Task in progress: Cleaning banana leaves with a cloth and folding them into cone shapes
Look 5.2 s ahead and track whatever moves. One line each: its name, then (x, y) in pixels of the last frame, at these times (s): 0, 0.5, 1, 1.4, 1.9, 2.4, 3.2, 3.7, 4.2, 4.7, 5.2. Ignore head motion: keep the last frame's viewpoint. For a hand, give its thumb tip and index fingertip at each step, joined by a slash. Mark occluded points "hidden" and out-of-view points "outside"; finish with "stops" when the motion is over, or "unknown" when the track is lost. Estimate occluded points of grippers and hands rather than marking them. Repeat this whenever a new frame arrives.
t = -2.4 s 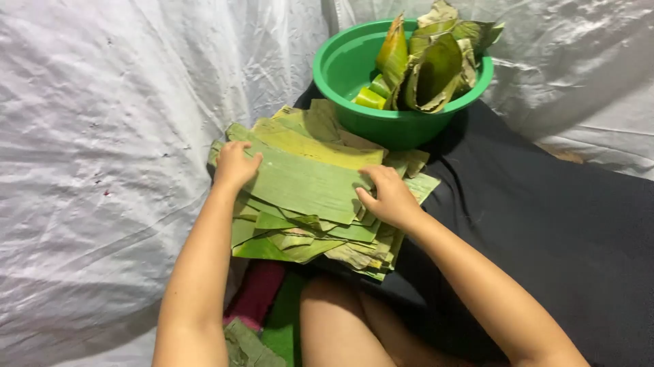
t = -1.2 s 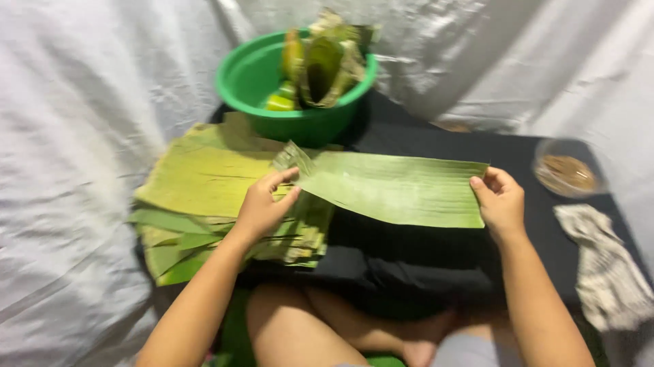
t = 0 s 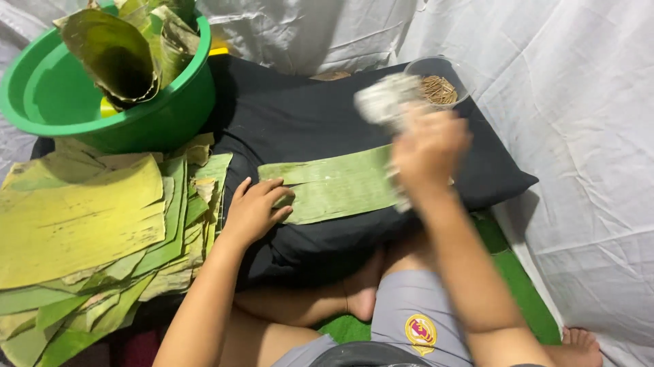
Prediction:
green banana leaf strip with a split end: (342, 186) (360, 175) (365, 179) (366, 176) (352, 188) (352, 186) (367, 176) (352, 187) (351, 185) (364, 167) (365, 183)
white checkered cloth: (390, 107) (337, 192) (342, 193) (338, 185) (378, 184) (391, 189) (362, 222) (460, 198) (483, 174) (482, 206) (473, 166)
left hand: (290, 210)/(289, 195) (285, 210)/(287, 198) (287, 217)/(284, 196) (284, 210)/(284, 194) (281, 216)/(286, 200) (282, 212)/(282, 212) (287, 217)/(283, 211) (286, 219)/(283, 212) (282, 219)/(283, 214) (263, 175)/(255, 173) (299, 217)/(293, 200)
right hand: (402, 132)/(410, 117) (327, 187)/(326, 181) (339, 173)/(339, 168) (340, 177)/(332, 171) (380, 169)/(375, 166) (395, 174)/(390, 178) (356, 211)/(353, 209) (462, 181)/(453, 177) (446, 180)/(440, 173) (449, 116)/(457, 107) (469, 155)/(478, 136)

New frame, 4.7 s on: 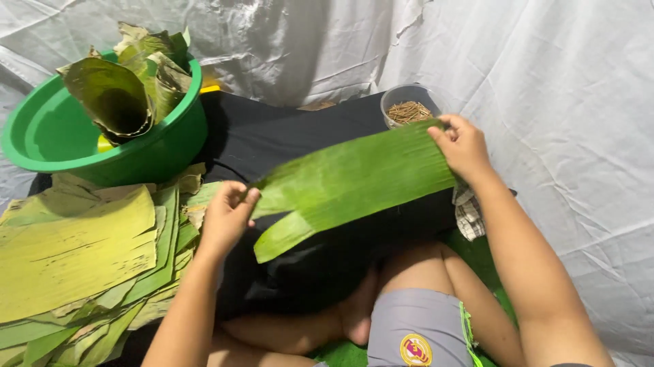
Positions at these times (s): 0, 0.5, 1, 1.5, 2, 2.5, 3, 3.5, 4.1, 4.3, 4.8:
green banana leaf strip with a split end: (353, 180) (354, 196) (348, 197) (361, 190) (349, 199) (357, 190) (347, 199) (355, 200) (350, 195) (347, 194) (353, 184)
white checkered cloth: (469, 212) (456, 175) (395, 171) (307, 215) (431, 177) (302, 226) (393, 193) (476, 187) (473, 179) stops
left hand: (256, 194)/(248, 192) (292, 232)/(286, 217) (291, 239)/(282, 223) (285, 236)/(282, 223) (285, 240)/(282, 222) (283, 245)/(281, 227) (285, 247)/(283, 228) (285, 215)/(280, 197) (273, 199)/(275, 194) (264, 192)/(268, 186) (286, 240)/(279, 232)
right hand: (430, 129)/(436, 120) (452, 165)/(459, 146) (407, 163)/(397, 139) (304, 217)/(299, 201) (425, 168)/(425, 156) (285, 224)/(284, 204) (389, 185)/(383, 175) (422, 171)/(413, 152) (400, 174)/(393, 153) (402, 171)/(400, 158) (433, 170)/(423, 165)

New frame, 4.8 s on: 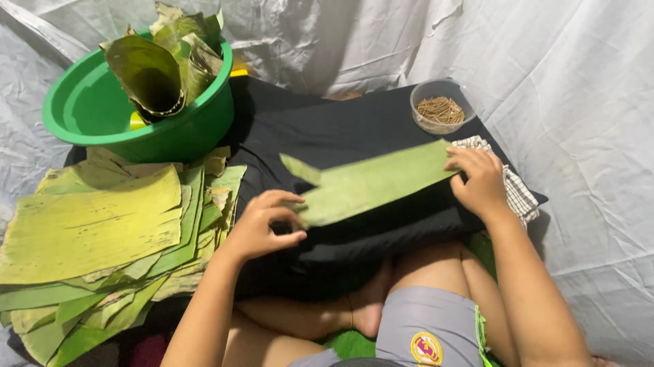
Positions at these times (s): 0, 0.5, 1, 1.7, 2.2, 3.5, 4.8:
green banana leaf strip with a split end: (373, 183) (375, 190) (375, 192) (374, 193) (375, 193) (372, 194) (370, 224)
left hand: (303, 235)/(297, 227) (332, 222)/(337, 201) (330, 214)/(333, 202) (328, 210)/(332, 206) (326, 210)/(334, 205) (315, 215)/(308, 187) (308, 169)/(312, 171)
right hand: (456, 175)/(446, 170) (357, 247)/(355, 230) (347, 239)/(350, 238) (347, 234)/(350, 239) (345, 235)/(344, 244) (426, 172)/(445, 148) (413, 151)/(404, 145)

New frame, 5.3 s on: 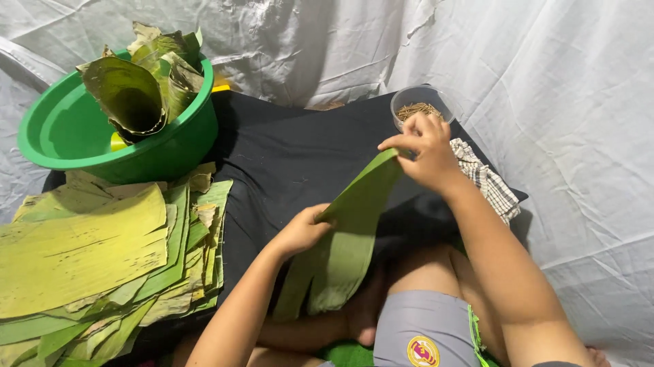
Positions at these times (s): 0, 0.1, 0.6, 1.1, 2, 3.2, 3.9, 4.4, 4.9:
green banana leaf strip with a split end: (349, 226) (344, 219) (341, 218) (337, 207) (351, 198) (341, 183) (344, 164) (331, 177) (331, 182)
left hand: (330, 230)/(342, 213) (319, 221)/(335, 195) (315, 197)/(319, 189) (303, 191)/(312, 199) (336, 238)/(340, 186) (322, 216)/(326, 193) (303, 195)/(298, 169) (295, 191)/(294, 176) (317, 203)/(297, 165)
right hand: (394, 152)/(385, 146) (392, 161)/(380, 152) (365, 195)/(376, 178) (361, 213)/(366, 213) (349, 214)/(343, 208) (369, 196)/(365, 173) (362, 183)/(362, 172) (365, 191)/(364, 186) (418, 190)/(406, 174)

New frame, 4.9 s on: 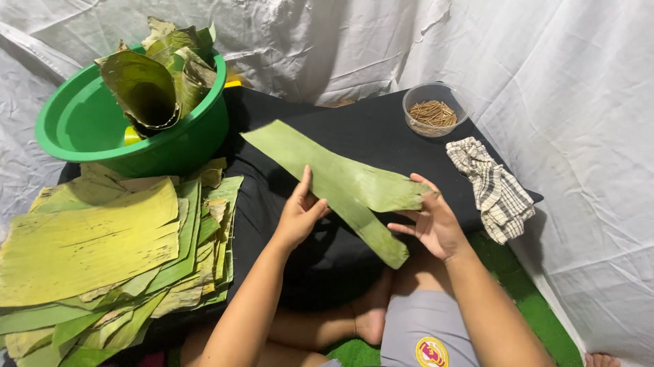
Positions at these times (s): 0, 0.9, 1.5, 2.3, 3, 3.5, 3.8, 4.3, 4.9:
green banana leaf strip with a split end: (339, 183) (339, 190) (341, 196) (341, 185) (362, 163) (353, 207) (345, 203) (343, 193) (342, 201)
left hand: (325, 204)/(305, 166) (305, 188)/(284, 179) (312, 196)/(308, 181) (293, 186)/(287, 175) (335, 166)/(345, 154) (323, 196)/(330, 188) (307, 191)/(312, 177) (299, 197)/(309, 191) (297, 186)/(304, 185)
right hand: (426, 192)/(414, 177) (398, 205)/(402, 203) (405, 245)/(402, 242) (399, 219)/(401, 208) (443, 113)/(434, 103) (389, 142)/(383, 135) (379, 170)/(371, 168) (399, 178)/(391, 172) (375, 185)/(375, 170)

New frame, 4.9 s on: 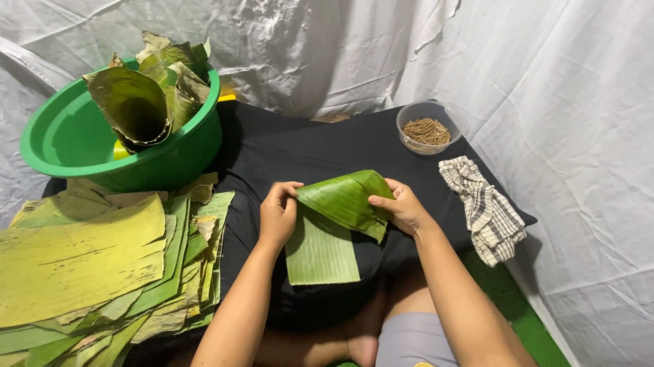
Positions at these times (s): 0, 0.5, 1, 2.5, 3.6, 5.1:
green banana leaf strip with a split end: (335, 216) (333, 231) (337, 234) (330, 211) (339, 175) (311, 192)
left hand: (289, 201)/(296, 200) (298, 197)/(308, 194) (332, 208)/(323, 202) (293, 210)/(295, 194) (297, 189)/(286, 167) (323, 200)/(295, 177)
right hand: (368, 200)/(369, 185) (364, 212)/(367, 191) (368, 221)/(364, 207) (374, 194)/(380, 188) (363, 203)/(367, 203) (338, 212)/(357, 168)

